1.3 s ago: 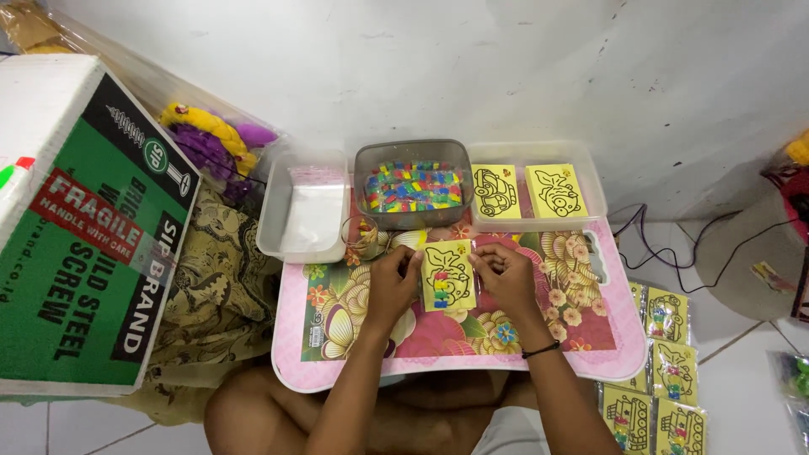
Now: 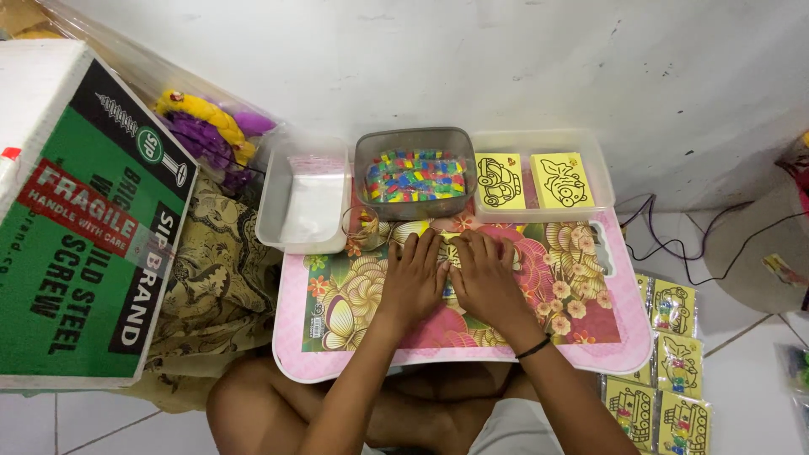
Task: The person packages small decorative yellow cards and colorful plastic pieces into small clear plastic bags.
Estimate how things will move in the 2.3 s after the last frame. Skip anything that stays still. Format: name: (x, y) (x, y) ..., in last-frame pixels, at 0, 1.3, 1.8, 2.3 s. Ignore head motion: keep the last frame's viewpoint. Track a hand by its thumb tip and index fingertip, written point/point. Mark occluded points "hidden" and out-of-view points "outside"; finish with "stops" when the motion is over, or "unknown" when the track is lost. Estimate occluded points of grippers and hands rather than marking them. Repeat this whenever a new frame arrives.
clear bag with yellow fish card and colorful pieces: (449, 267) (448, 271) (453, 270) (464, 273)
right hand: (452, 270)/(455, 240) (467, 265)/(486, 231) (475, 265)/(484, 258) (490, 266)/(495, 265)

